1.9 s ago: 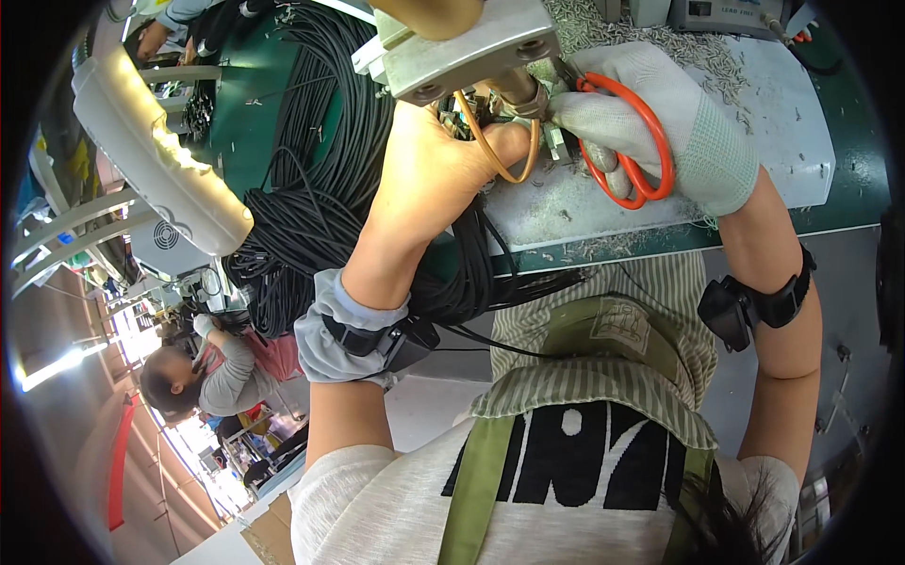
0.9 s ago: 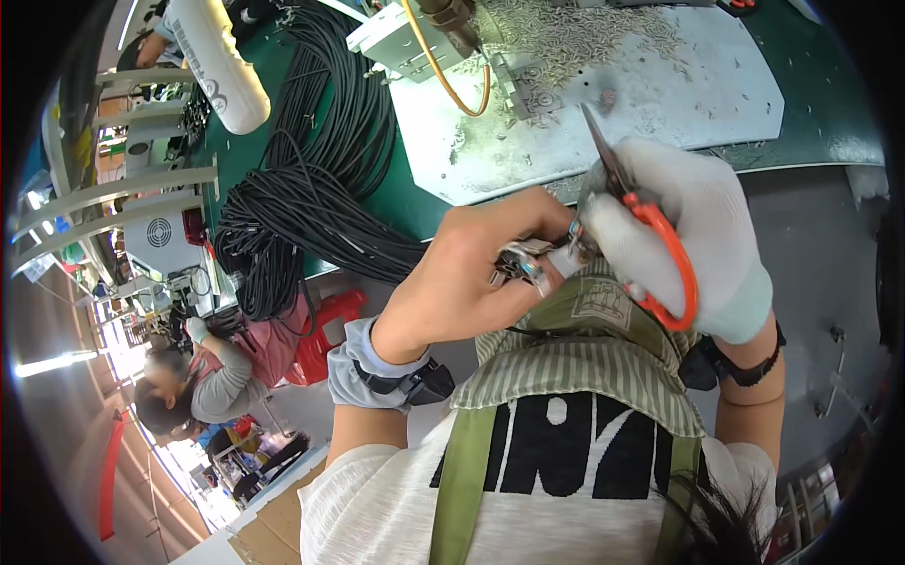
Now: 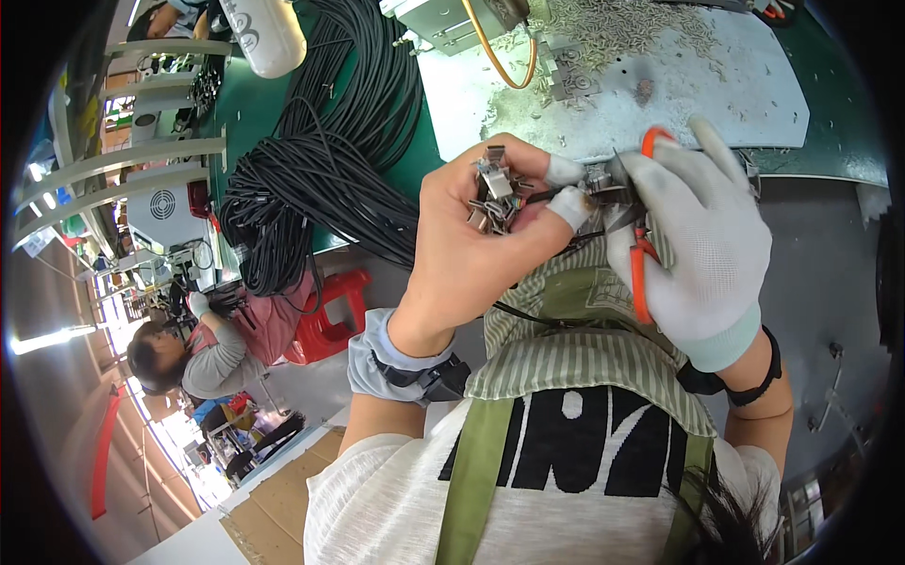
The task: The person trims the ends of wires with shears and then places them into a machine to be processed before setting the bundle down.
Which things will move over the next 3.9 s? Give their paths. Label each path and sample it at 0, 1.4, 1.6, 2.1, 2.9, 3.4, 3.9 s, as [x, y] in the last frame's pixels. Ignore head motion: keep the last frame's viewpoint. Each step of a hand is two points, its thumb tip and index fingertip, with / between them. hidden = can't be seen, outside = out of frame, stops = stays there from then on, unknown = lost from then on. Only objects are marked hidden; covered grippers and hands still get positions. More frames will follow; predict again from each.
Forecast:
orange-handled shears: [641, 230] [649, 107] [605, 64] [607, 69] [604, 62] [616, 240] [664, 220]
bundle of black cables with metal connectors: [498, 198] [454, 75] [465, 59] [468, 61] [464, 64] [523, 221] [543, 239]
left hand: [567, 204]/[558, 176] [501, 74]/[495, 74] [518, 66]/[506, 63] [522, 77]/[511, 69] [517, 64]/[519, 71] [565, 222]/[557, 156] [570, 232]/[568, 197]
right hand: [631, 208]/[627, 163] [601, 99]/[619, 115] [565, 45]/[592, 80] [560, 50]/[585, 80] [569, 68]/[589, 81] [590, 211]/[591, 184] [629, 212]/[624, 223]

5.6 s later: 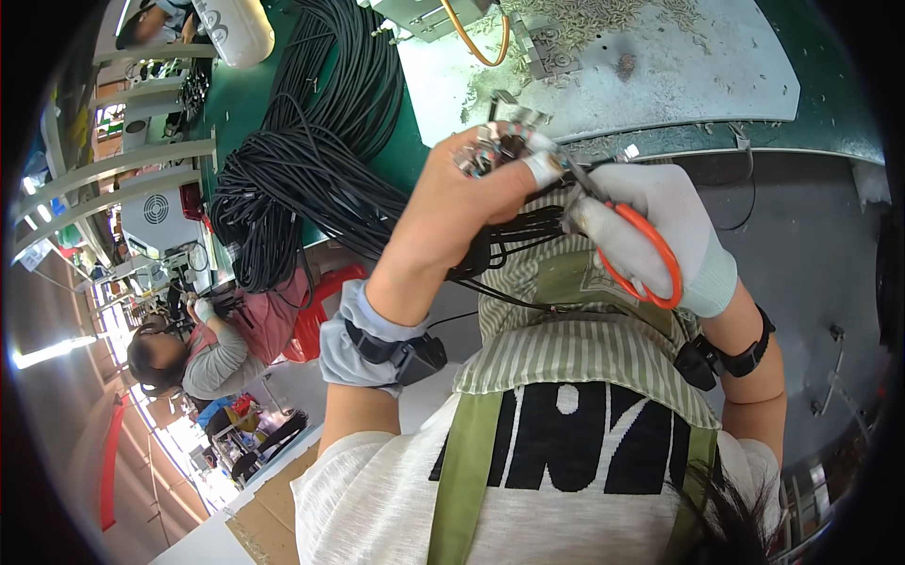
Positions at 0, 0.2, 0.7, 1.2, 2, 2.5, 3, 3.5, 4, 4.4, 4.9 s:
orange-handled shears: [622, 226] [636, 140] [597, 51] [595, 54] [650, 88] [654, 193] [646, 204] [601, 238] [599, 230] [664, 158] [589, 44]
bundle of black cables with metal connectors: [488, 153] [420, 92] [449, 47] [451, 52] [400, 76] [540, 207] [506, 211] [492, 196] [508, 199] [418, 115] [446, 50]
left hand: [540, 159]/[533, 155] [467, 89]/[466, 92] [507, 56]/[500, 52] [514, 65]/[507, 50] [472, 85]/[475, 78] [549, 204]/[550, 169] [549, 223]/[549, 192] [545, 191]/[533, 166] [555, 191]/[536, 173] [470, 116]/[468, 117] [500, 50]/[491, 52]
right hand: [586, 203]/[598, 216] [598, 106]/[612, 135] [553, 39]/[572, 58] [575, 78]/[548, 46] [605, 50]/[622, 68] [607, 167]/[623, 212] [602, 195]/[617, 194] [590, 222]/[588, 194] [596, 198]/[601, 178] [628, 128]/[645, 163] [538, 28]/[568, 65]

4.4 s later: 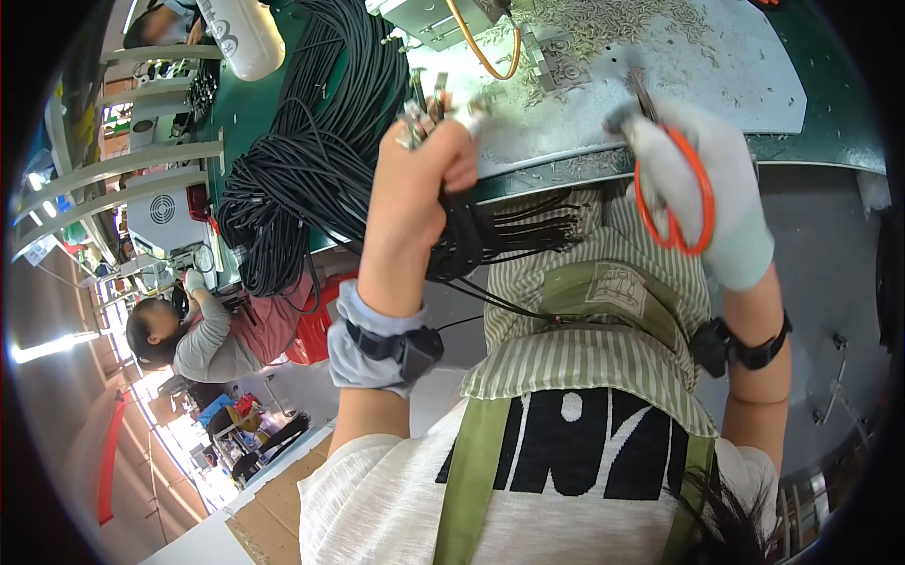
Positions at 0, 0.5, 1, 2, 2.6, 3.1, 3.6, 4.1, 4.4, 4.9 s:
orange-handled shears: [665, 162] [592, 50] [593, 58] [676, 160] [665, 206] [616, 241] [610, 240] [664, 178] [602, 59] [589, 50]
bundle of black cables with metal connectors: [424, 119] [452, 55] [456, 57] [419, 126] [533, 239] [504, 196] [512, 192] [419, 115] [448, 57] [455, 60]
left hand: [476, 120]/[473, 121] [505, 55]/[497, 57] [517, 66]/[501, 55] [476, 118]/[494, 114] [575, 222]/[571, 201] [564, 198]/[549, 177] [567, 193]/[548, 175] [480, 116]/[477, 112] [503, 59]/[497, 54] [515, 73]/[495, 65]
right hand: [630, 133]/[646, 167] [542, 34]/[572, 70] [553, 50]/[559, 62] [630, 135]/[653, 146] [634, 206]/[632, 216] [615, 212]/[614, 184] [598, 213]/[600, 189] [628, 152]/[634, 160] [556, 36]/[580, 71] [531, 35]/[569, 70]

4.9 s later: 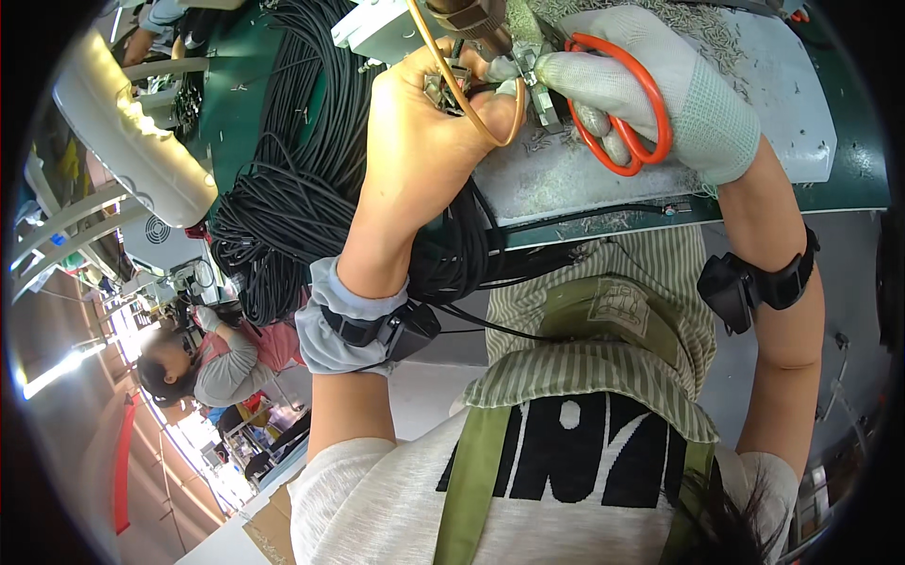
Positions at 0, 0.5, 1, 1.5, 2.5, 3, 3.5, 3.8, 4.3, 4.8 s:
orange-handled shears: [605, 85] [607, 85] [670, 178] [701, 296] [639, 306] [664, 317] [649, 293] [646, 301] [678, 284] [631, 300]
bundle of black cables with metal connectors: [447, 90] [448, 90] [406, 148] [558, 289] [529, 267] [519, 275] [530, 257] [530, 265] [525, 281] [503, 236]
left hand: [516, 104]/[493, 94] [521, 105]/[498, 92] [460, 130]/[469, 116] [584, 286]/[600, 241] [593, 254]/[580, 212] [589, 263]/[577, 230] [578, 241]/[570, 219] [579, 256]/[569, 234] [574, 249]/[555, 233] [570, 234]/[568, 209]
right hand: [537, 67]/[579, 105] [553, 85]/[575, 101] [632, 150]/[641, 150] [668, 296]/[663, 289] [631, 278]/[643, 249] [623, 316]/[627, 302] [624, 279]/[633, 263] [648, 253]/[644, 211] [636, 264]/[636, 261] [592, 287]/[600, 278]

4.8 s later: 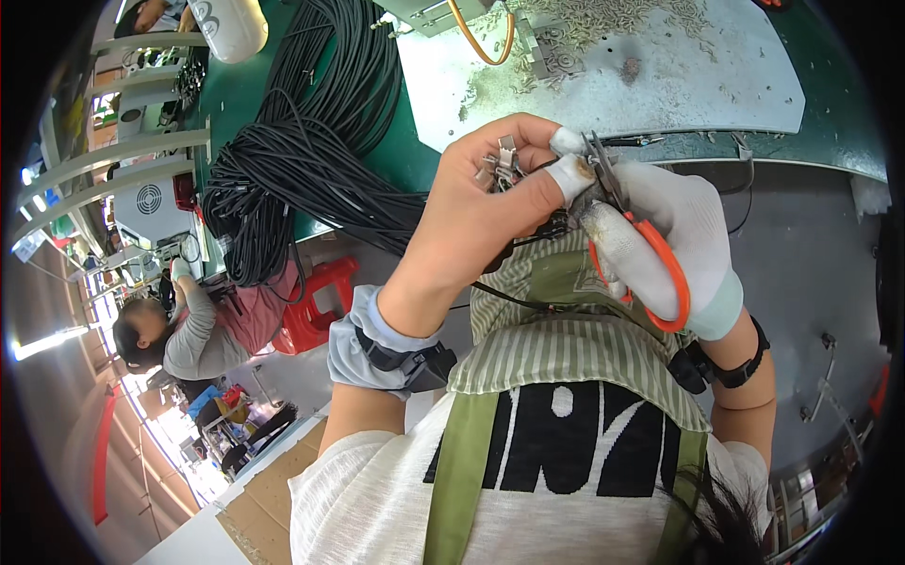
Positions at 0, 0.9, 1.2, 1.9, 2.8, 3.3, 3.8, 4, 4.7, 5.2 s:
orange-handled shears: [632, 237] [598, 40] [602, 42] [606, 48] [738, 188] [626, 210] [696, 238] [682, 237] [648, 243] [625, 230]
bundle of black cables with metal connectors: [503, 169] [447, 47] [452, 54] [459, 54] [340, 177] [459, 183] [571, 210] [534, 182] [543, 200] [497, 160]
left hand: [569, 169]/[567, 146] [513, 54]/[506, 44] [523, 62]/[498, 45] [523, 63]/[502, 42] [392, 138]/[390, 107] [505, 166]/[528, 144] [616, 213]/[621, 192] [601, 185]/[597, 165] [592, 200]/[584, 170] [560, 177]/[561, 159]
right hand: [592, 221]/[599, 217] [541, 23]/[578, 56] [540, 20]/[580, 54] [540, 30]/[569, 59] [710, 153]/[705, 162] [563, 193]/[573, 174] [664, 211]/[673, 194] [670, 195]/[688, 160] [627, 219]/[634, 202] [593, 215]/[595, 211]

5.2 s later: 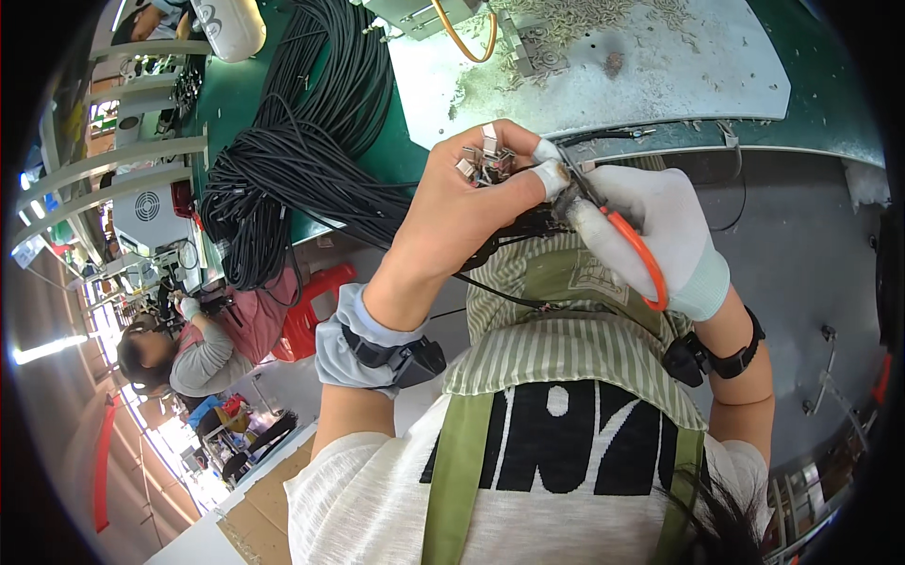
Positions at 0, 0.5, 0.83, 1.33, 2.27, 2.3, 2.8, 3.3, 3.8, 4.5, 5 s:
orange-handled shears: [614, 226] [609, 69] [586, 37] [591, 44] [674, 103] [682, 111] [638, 172] [649, 236] [659, 233] [654, 185] [614, 217]
bundle of black cables with metal connectors: [486, 161] [436, 55] [445, 42] [454, 47] [376, 97] [379, 114] [510, 172] [522, 157] [525, 167] [521, 195] [510, 176]
left hand: [548, 175]/[548, 159] [488, 58]/[491, 56] [514, 55]/[494, 45] [520, 51]/[493, 44] [449, 93]/[436, 60] [464, 112]/[451, 73] [541, 204]/[540, 150] [552, 193]/[566, 154] [549, 188]/[578, 179] [561, 173]/[549, 148] [555, 153]/[542, 140]
right hand: [581, 212]/[584, 209] [570, 54]/[590, 78] [530, 22]/[565, 55] [546, 49]/[564, 43] [633, 85]/[639, 83] [635, 93]/[645, 88] [599, 155]/[619, 160] [627, 165]/[639, 161] [622, 186]/[617, 157] [619, 210]/[620, 169] [588, 202]/[597, 182]

